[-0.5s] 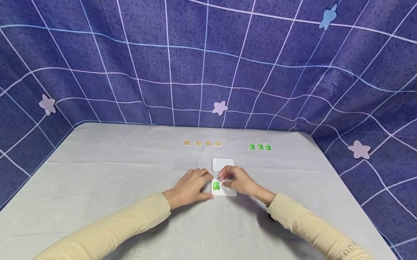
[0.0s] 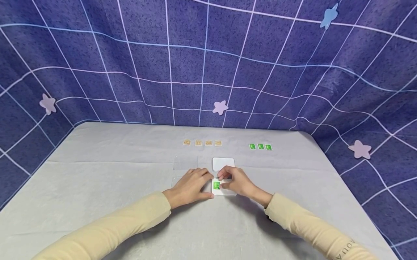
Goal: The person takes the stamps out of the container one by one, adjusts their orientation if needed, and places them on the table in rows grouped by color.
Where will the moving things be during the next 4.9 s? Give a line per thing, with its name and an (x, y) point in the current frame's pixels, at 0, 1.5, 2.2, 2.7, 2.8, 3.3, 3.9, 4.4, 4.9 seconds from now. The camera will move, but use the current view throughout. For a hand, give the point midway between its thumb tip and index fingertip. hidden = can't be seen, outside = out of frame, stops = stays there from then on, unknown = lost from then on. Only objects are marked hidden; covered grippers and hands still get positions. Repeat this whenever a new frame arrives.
green stamp: (217, 186) (217, 185) (217, 184) (221, 182) (222, 179) (232, 168) (242, 156) (246, 151) (246, 147)
right hand: (215, 182) (215, 185) (216, 183) (219, 178) (221, 177) (230, 166) (241, 155) (245, 149) (245, 145)

